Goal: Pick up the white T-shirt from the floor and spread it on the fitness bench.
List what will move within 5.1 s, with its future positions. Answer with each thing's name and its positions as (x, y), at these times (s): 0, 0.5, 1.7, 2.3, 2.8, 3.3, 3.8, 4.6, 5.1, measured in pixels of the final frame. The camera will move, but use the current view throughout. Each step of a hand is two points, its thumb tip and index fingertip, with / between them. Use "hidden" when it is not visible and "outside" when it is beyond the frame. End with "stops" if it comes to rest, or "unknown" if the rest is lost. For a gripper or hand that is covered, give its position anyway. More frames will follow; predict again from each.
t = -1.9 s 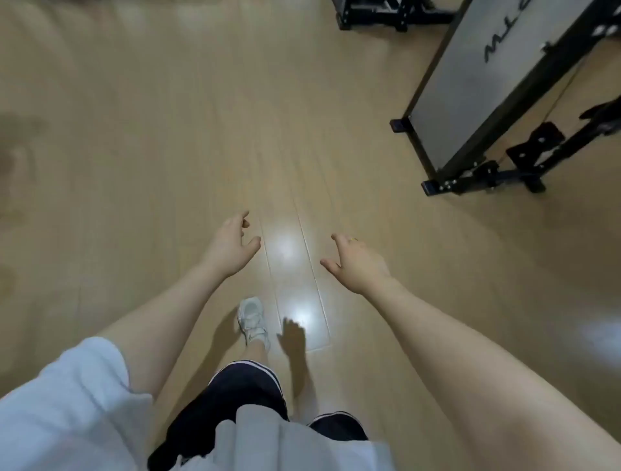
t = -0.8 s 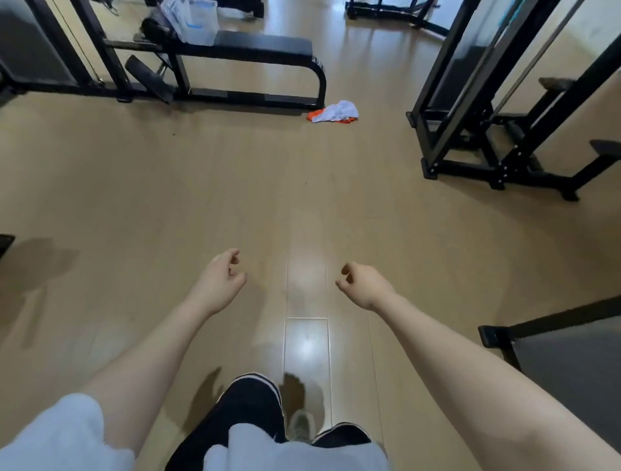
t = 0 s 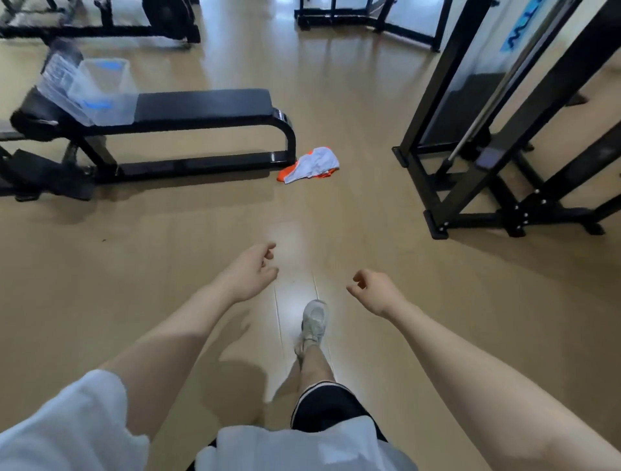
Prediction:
white sleeveless T-shirt: (314, 164) (314, 164) (318, 159) (325, 132) (313, 66) (234, 39) (180, 44) (151, 34) (140, 32)
left hand: (275, 265)/(273, 241) (298, 116)/(295, 109) (314, 147)/(313, 146) (321, 132)/(320, 128) (310, 57)/(311, 59) outside (166, 10)/(163, 17) outside outside
right hand: (349, 283)/(356, 278) (337, 116)/(340, 119) (322, 156)/(328, 157) (325, 124)/(325, 129) (314, 35)/(314, 36) (242, 21)/(247, 15) (172, 8)/(168, 2) (166, 7)/(161, 6) (149, 5)/(148, 10)

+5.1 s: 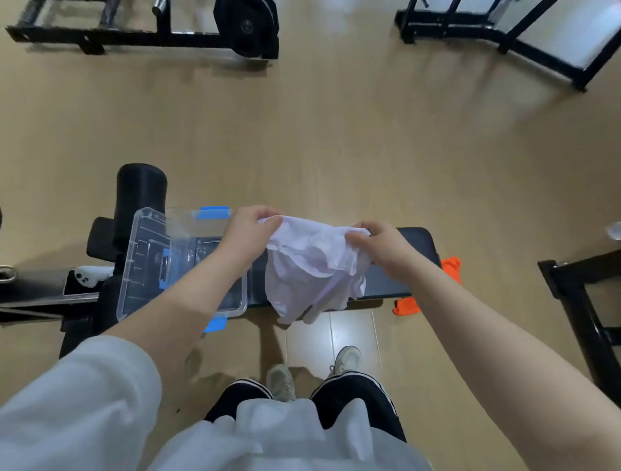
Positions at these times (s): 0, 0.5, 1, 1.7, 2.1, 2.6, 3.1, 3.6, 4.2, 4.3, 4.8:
white sleeveless T-shirt: (314, 266) (337, 269) (355, 255) (384, 264) (390, 248) (403, 277) (475, 260) (605, 220) (438, 226) (414, 234) (340, 243)
left hand: (278, 215)/(286, 216) (339, 214)/(342, 229) (372, 180)/(372, 203) (428, 183)/(431, 187) (400, 153)/(412, 136) (404, 195)/(411, 184) (504, 196)/(504, 193) outside (376, 191)/(385, 190) (341, 199)/(357, 201) (255, 216)/(260, 218)
right hand: (351, 236)/(348, 245) (360, 205)/(338, 225) (390, 214)/(384, 234) (442, 215)/(436, 211) (415, 255)/(423, 276) (468, 281)/(466, 282) (563, 272)/(565, 262) outside (431, 268)/(444, 267) (395, 269)/(407, 267) (270, 282)/(266, 284)

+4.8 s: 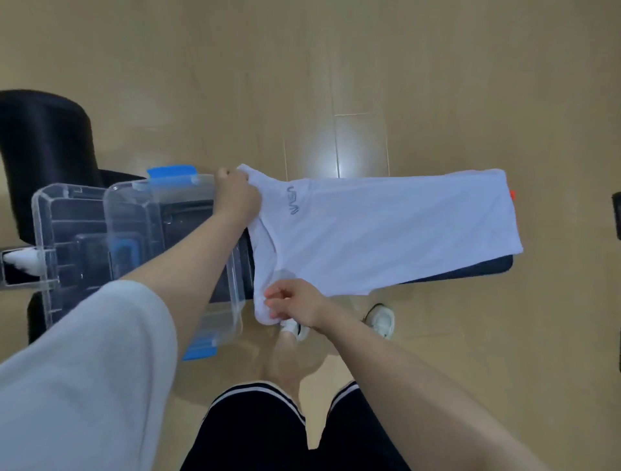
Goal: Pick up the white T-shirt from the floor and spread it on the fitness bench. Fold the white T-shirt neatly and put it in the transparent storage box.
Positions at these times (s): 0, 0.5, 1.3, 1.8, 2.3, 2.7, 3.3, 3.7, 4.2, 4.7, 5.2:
white sleeveless T-shirt: (378, 231) (383, 230) (385, 235) (380, 239) (407, 244) (402, 242) (396, 239) (391, 251) (366, 244) (362, 258) (361, 232)
left hand: (240, 191)/(249, 187) (357, 270)/(358, 258) (364, 295)/(365, 292) (377, 307)/(379, 292) (438, 288)/(440, 288) (426, 300)/(423, 297) (352, 281)/(355, 287) (348, 324)/(332, 327) (284, 288)/(258, 289) (271, 292)/(276, 295) (294, 304)/(281, 309)
right hand: (272, 302)/(267, 301) (423, 296)/(415, 298) (469, 269)/(464, 268) (472, 267)/(474, 262) (528, 268)/(538, 269) (512, 296)/(523, 284) (418, 276)/(415, 274) (432, 311)/(433, 321) (297, 235)/(290, 234) (256, 197)/(256, 195) (354, 265)/(341, 258)

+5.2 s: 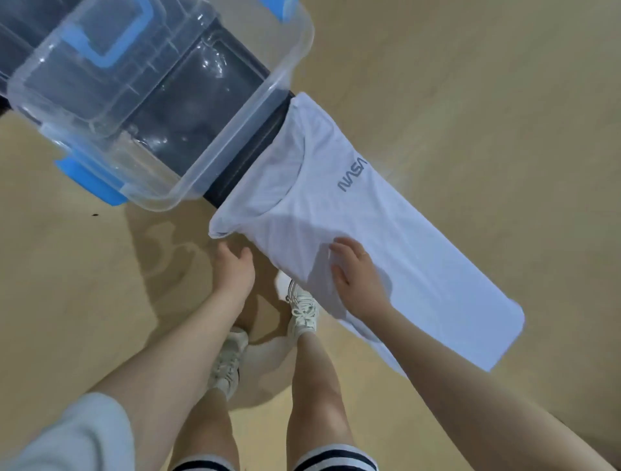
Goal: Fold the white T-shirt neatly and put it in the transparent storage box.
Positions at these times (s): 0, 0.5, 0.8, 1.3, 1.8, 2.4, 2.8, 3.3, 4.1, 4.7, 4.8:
white sleeveless T-shirt: (369, 248) (369, 248) (369, 248) (361, 276) (389, 272) (389, 264) (402, 276) (385, 261) (370, 247) (386, 256) (392, 263)
left hand: (244, 246)/(226, 240) (319, 331)/(319, 324) (342, 330)/(341, 320) (336, 345)/(344, 348) (376, 299)/(373, 301) (429, 360)/(430, 343) (438, 361)/(439, 343) (369, 318)/(369, 295) (354, 244)/(349, 228) (389, 344)/(392, 344) (374, 345)/(386, 348)
right hand: (337, 266)/(330, 249) (370, 376)/(365, 369) (391, 371)/(387, 366) (409, 402)/(409, 401) (479, 400)/(486, 408) (471, 382)/(477, 378) (491, 388)/(498, 400) (448, 363)/(448, 352) (414, 290)/(416, 280) (481, 385)/(478, 383) (491, 398)/(489, 403)

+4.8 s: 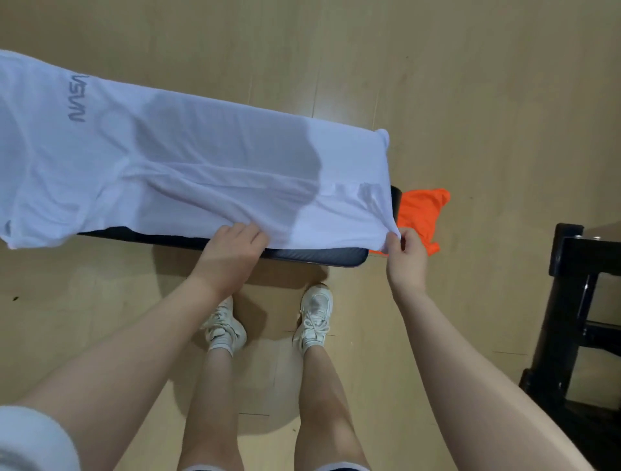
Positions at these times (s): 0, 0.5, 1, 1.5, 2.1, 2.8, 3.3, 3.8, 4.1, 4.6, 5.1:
white sleeveless T-shirt: (194, 165) (212, 178) (207, 177) (200, 174) (199, 176) (150, 176) (172, 166) (198, 175) (185, 145) (174, 168) (182, 168)
left hand: (229, 256)/(246, 252) (250, 230)/(242, 210) (178, 206)/(168, 183) (150, 171)/(152, 171) (37, 237)/(58, 250) outside (118, 81)/(136, 79) (202, 91)/(196, 105) (184, 57)/(175, 54) (140, 173)/(146, 158) (304, 134)/(299, 128)
right hand: (392, 236)/(387, 242) (375, 237)/(373, 232) (325, 218)/(320, 218) (255, 195)/(257, 198) (134, 256)/(144, 248) (99, 235)/(110, 222) (224, 92)/(219, 97) (242, 105)/(255, 109) (247, 95)/(256, 90) (279, 168)/(272, 143) (362, 124)/(359, 133)

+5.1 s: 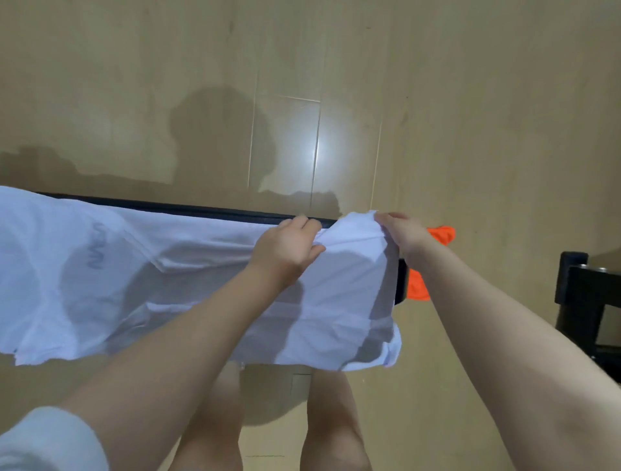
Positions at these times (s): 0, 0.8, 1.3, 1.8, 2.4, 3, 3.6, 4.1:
white sleeveless T-shirt: (199, 286) (234, 289) (220, 289) (220, 286) (203, 284) (171, 291) (130, 311) (133, 307)
left hand: (318, 239)/(312, 227) (307, 278)/(310, 274) (316, 273)/(303, 273) (225, 270)/(184, 234) (158, 294)/(165, 284) (32, 367)/(45, 355) (16, 353)/(25, 353) (1, 323)/(13, 334)
right hand: (374, 216)/(371, 226) (404, 268)/(407, 258) (417, 269)/(428, 260) (319, 282)/(333, 243) (257, 300)/(267, 253) (165, 344)/(175, 325) (92, 333)/(109, 328) (37, 227)/(30, 201)

